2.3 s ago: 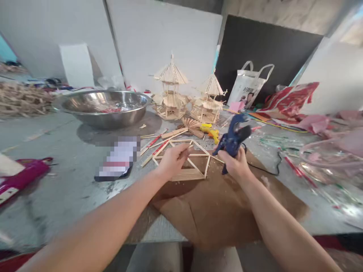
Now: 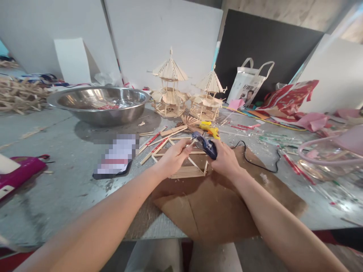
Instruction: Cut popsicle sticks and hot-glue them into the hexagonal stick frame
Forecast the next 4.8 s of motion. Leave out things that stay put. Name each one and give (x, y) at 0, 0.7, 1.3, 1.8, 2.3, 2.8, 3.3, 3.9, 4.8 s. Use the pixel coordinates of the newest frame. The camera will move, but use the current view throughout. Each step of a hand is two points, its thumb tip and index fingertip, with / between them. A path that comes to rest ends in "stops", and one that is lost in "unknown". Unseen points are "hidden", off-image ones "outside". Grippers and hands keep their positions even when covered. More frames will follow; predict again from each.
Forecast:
blue-handled cutters: (208, 146) (203, 147) (203, 148) (203, 147) (202, 148) (202, 149) (203, 148) (209, 143) (205, 155)
left hand: (193, 148)/(195, 149) (193, 151)/(192, 156) (194, 150)/(190, 158) (196, 149)/(189, 158) (195, 149)/(190, 158) (195, 150)/(192, 157) (197, 153)/(194, 159) (196, 149)/(195, 156) (198, 155)/(196, 156)
right hand: (210, 157)/(209, 144) (210, 159)/(208, 146) (211, 159)/(208, 147) (211, 159)/(209, 148) (210, 159)/(210, 152) (209, 159)/(210, 154) (210, 160)/(208, 148) (213, 154)/(213, 145) (206, 162)/(203, 151)

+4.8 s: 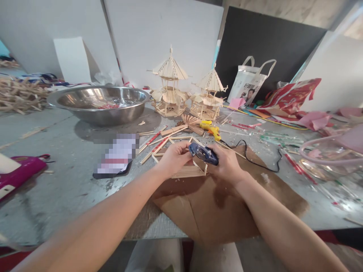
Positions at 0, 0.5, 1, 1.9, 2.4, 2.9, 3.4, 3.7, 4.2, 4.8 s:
blue-handled cutters: (205, 154) (202, 160) (198, 164) (206, 147) (203, 150) (216, 139) (209, 142) (209, 144) (203, 149) (204, 149)
short wooden stick: hidden hidden hidden (192, 153) (190, 151) (193, 150) (193, 146) (192, 144) (188, 149) (188, 149)
left hand: (199, 154)/(197, 156) (198, 161)/(201, 155) (195, 173)/(198, 171) (197, 157)/(192, 158) (196, 158)/(192, 159) (196, 156)/(194, 157) (196, 152)/(195, 153) (196, 151)/(192, 153) (196, 155)/(192, 156) (196, 155)/(192, 157)
right hand: (207, 162)/(203, 150) (208, 166)/(202, 154) (207, 168)/(199, 156) (214, 158)/(209, 145) (212, 160)/(207, 148) (218, 147)/(221, 131) (215, 151)/(216, 136) (215, 155)/(212, 140) (211, 160)/(207, 146) (212, 160)/(209, 149)

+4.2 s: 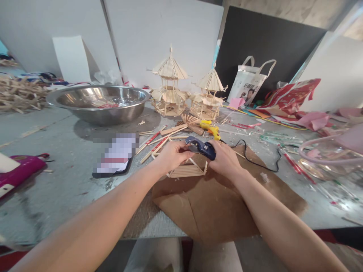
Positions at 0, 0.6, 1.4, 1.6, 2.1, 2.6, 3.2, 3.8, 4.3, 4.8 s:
blue-handled cutters: (203, 148) (203, 148) (203, 148) (202, 149) (202, 149) (210, 141) stops
short wooden stick: (188, 148) (188, 148) hidden hidden hidden (194, 151) (190, 156) (188, 164) stops
left hand: (196, 154)/(192, 156) (196, 154)/(192, 156) (196, 155)/(192, 157) (196, 155)/(192, 156) (197, 156)/(193, 157) (197, 157)/(195, 157) (190, 160)/(190, 160) (190, 163)/(191, 163) (192, 165)/(192, 164) (190, 165)/(189, 166)
right hand: (211, 159)/(207, 146) (212, 159)/(209, 148) (211, 159)/(209, 149) (210, 159)/(210, 151) (210, 159)/(211, 153) (213, 153)/(213, 140) stops

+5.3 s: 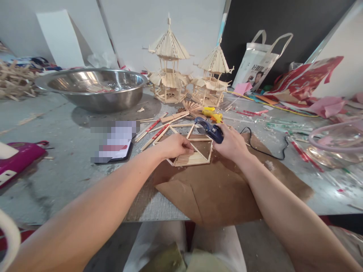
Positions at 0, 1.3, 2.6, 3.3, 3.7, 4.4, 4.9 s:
blue-handled cutters: (212, 130) (218, 126) (260, 133) (265, 134) (270, 142) stops
hexagonal stick frame: (186, 145) (188, 152) stops
short wooden stick: (189, 153) (196, 161) (191, 160) (193, 159) (193, 157) (191, 159) (191, 159)
left hand: (194, 153)/(192, 152) (195, 163)/(198, 161) (190, 164)/(192, 163) (191, 162)/(192, 161) (192, 161)/(191, 160) (191, 161)/(192, 162) (191, 162)/(194, 162)
right hand: (215, 141)/(215, 127) (217, 137)/(222, 124) (250, 134)/(268, 132) (255, 136)/(274, 132) (236, 124)/(236, 119) (204, 148)/(201, 147) (204, 148)/(202, 147)

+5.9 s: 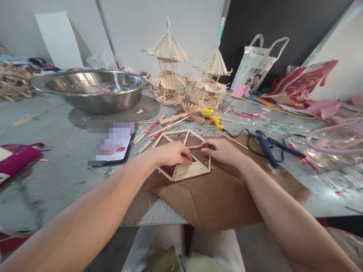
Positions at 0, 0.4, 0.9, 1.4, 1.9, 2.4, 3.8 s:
yellow hot glue gun: (212, 116) (212, 116) (212, 116) (212, 116) (212, 116) (210, 115) (221, 133)
short wooden stick: (190, 162) (190, 162) (190, 162) (190, 162) (190, 163) (184, 162) (179, 134)
left hand: (190, 164)/(191, 164) (190, 164)/(191, 164) (190, 165)/(192, 163) (190, 164)/(193, 163) (185, 167)/(192, 164) (178, 166)/(189, 165) (183, 136)/(178, 135)
right hand: (203, 151)/(201, 149) (203, 151)/(201, 149) (203, 151)/(201, 149) (203, 151)/(201, 149) (219, 123)/(218, 124) (211, 121)/(214, 122) (211, 144)/(211, 140)

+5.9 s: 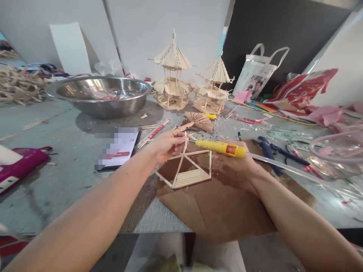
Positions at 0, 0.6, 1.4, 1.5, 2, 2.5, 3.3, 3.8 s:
yellow hot glue gun: hidden (229, 137) (229, 137) (229, 137) (230, 135) (228, 137) (225, 145) (213, 156)
short wooden stick: (185, 140) (189, 143) (189, 143) (189, 143) (193, 152) (191, 164) (189, 163) (186, 166)
left hand: (189, 141)/(189, 138) (192, 144)/(194, 143) (192, 145)/(195, 144) (192, 145)/(195, 144) (196, 154)/(195, 154) (191, 166)/(191, 166) stops

